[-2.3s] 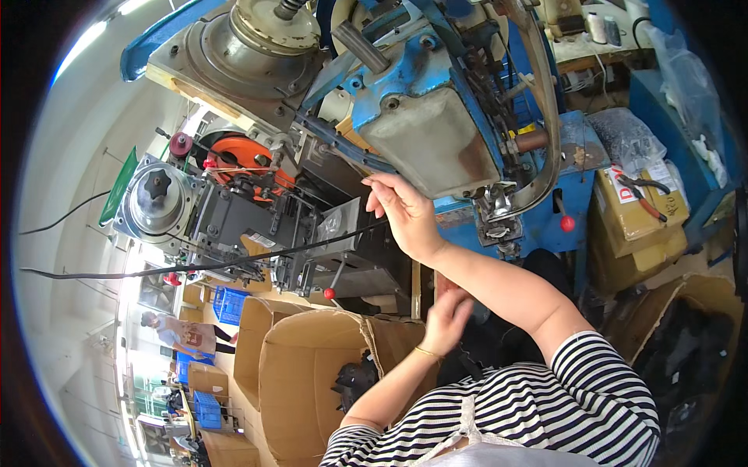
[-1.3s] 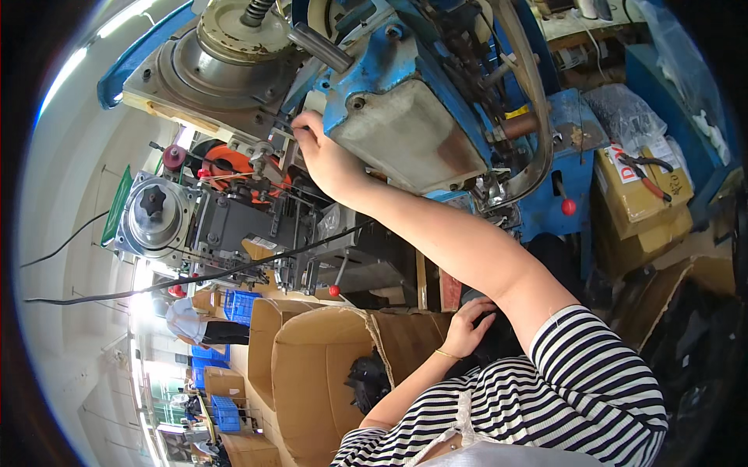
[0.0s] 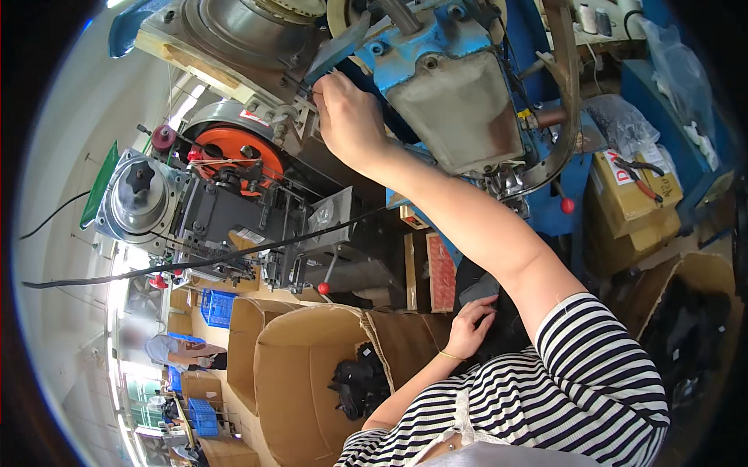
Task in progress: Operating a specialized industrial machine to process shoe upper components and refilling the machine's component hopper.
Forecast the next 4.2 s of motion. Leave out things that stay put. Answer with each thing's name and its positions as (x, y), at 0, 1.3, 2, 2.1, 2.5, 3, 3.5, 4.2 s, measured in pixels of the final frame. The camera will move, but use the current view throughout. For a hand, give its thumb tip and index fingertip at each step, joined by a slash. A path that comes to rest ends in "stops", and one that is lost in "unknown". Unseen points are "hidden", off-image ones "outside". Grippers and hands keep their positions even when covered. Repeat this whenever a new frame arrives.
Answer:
thin metal wire: hidden hidden hidden hidden (414, 206) (456, 261) (485, 301) (486, 301)
left hand: (492, 319)/(492, 313) (491, 318)/(492, 313) (490, 317)/(491, 313) (489, 318)/(489, 314) (494, 317)/(494, 312) (499, 309)/(499, 299) stops
right hand: (318, 97)/(320, 93) (334, 107)/(335, 103) (388, 161)/(385, 151) (384, 162)/(382, 152) (447, 226)/(450, 218) (497, 315)/(501, 313) stops

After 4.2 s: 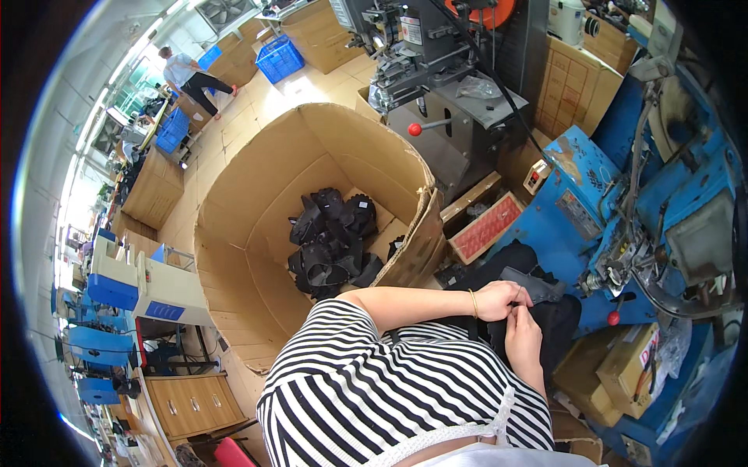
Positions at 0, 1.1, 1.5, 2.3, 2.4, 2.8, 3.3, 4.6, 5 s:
thin metal wire: (518, 293) hidden hidden hidden hidden hidden (528, 296) (527, 289) (533, 289)
left hand: (512, 310)/(523, 308) (508, 299)/(518, 301) (507, 302)/(516, 302) (513, 306)/(521, 303) (510, 303)/(519, 301) (515, 306)/(522, 303) (518, 307)/(523, 305) (666, 141)/(696, 76) unknown

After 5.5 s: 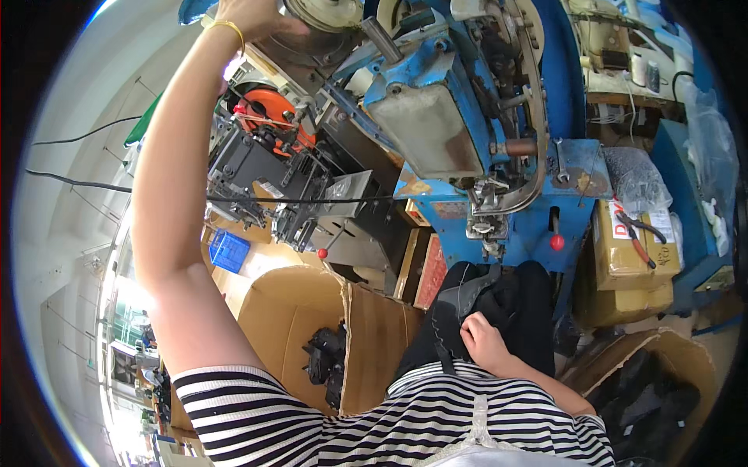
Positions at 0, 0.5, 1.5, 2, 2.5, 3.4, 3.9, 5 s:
thin metal wire: (459, 290) (462, 292) (474, 289) (456, 295) (441, 314) (424, 305) (414, 299) hidden
left hand: (304, 30)/outside (302, 40)/outside (418, 322)/(425, 311) (436, 320)/(439, 303) (439, 290)/(444, 283) (409, 271)/(419, 269) (392, 269)/(397, 259) (457, 321)/(457, 311)
right hand: (462, 332)/(466, 329) (464, 334)/(468, 331) (470, 331)/(471, 327) (463, 336)/(461, 330) (460, 340)/(458, 334) (442, 330)/(437, 322) (434, 320)/(433, 310) (374, 149)/(375, 141)

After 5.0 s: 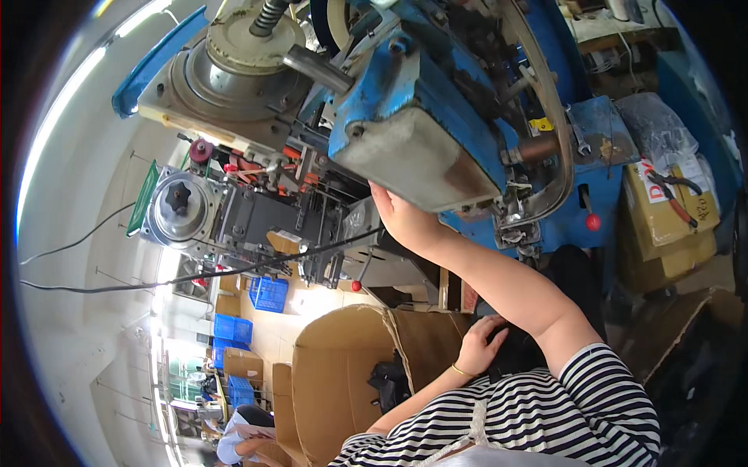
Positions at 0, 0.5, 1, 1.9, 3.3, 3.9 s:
right hand: (371, 182)/(370, 173) (351, 166)/(356, 160) (317, 158)/(326, 141) (322, 143)/(317, 136) (335, 154)/(330, 141) (322, 137)/(321, 132)

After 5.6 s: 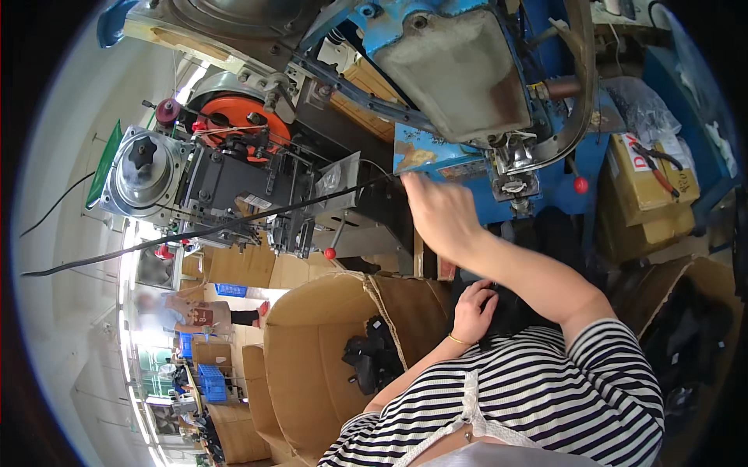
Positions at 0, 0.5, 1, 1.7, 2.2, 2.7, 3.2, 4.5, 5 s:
thin metal wire: (376, 167) (400, 306) hidden hidden (430, 325) (438, 300) (445, 275) (449, 287) (454, 281)
left hand: (492, 300)/(492, 293) (497, 298)/(497, 289) (500, 290)/(500, 284) (508, 280)/(503, 278) (511, 280)/(507, 277) (469, 273)/(480, 270) (421, 264)/(428, 256) (419, 263)/(435, 268) (422, 260)/(438, 265)
right hand: (410, 198)/(408, 185) (436, 325)/(429, 314) (448, 324)/(437, 317) (438, 347)/(430, 347) (450, 337)/(440, 334) (466, 292)/(456, 289) (474, 290)/(468, 287) (469, 304)/(468, 306) (472, 297)/(468, 297)

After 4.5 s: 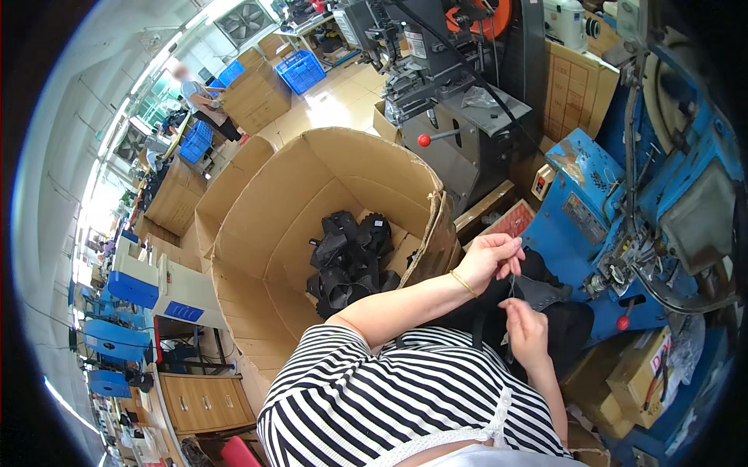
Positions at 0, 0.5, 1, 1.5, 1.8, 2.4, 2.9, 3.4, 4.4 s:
thin metal wire: (513, 278) (520, 278) (517, 269) (578, 215) (619, 133) (613, 102) (616, 93) (608, 181) (538, 237)
left hand: (516, 237)/(520, 254) (521, 237)/(524, 255) (513, 230)/(519, 242) (529, 245)/(541, 242) (535, 320)/(539, 305) (523, 316)/(529, 302) (520, 316)/(526, 303) (518, 317)/(522, 308) (631, 65)/(661, 68)
right hand: (512, 306)/(505, 305) (515, 303)/(511, 299) (518, 308)/(516, 296) (577, 278)/(574, 260) (610, 181)/(611, 166) (615, 143)/(612, 127) (620, 122)/(620, 119) (600, 227)/(613, 216) (534, 271)/(547, 262)

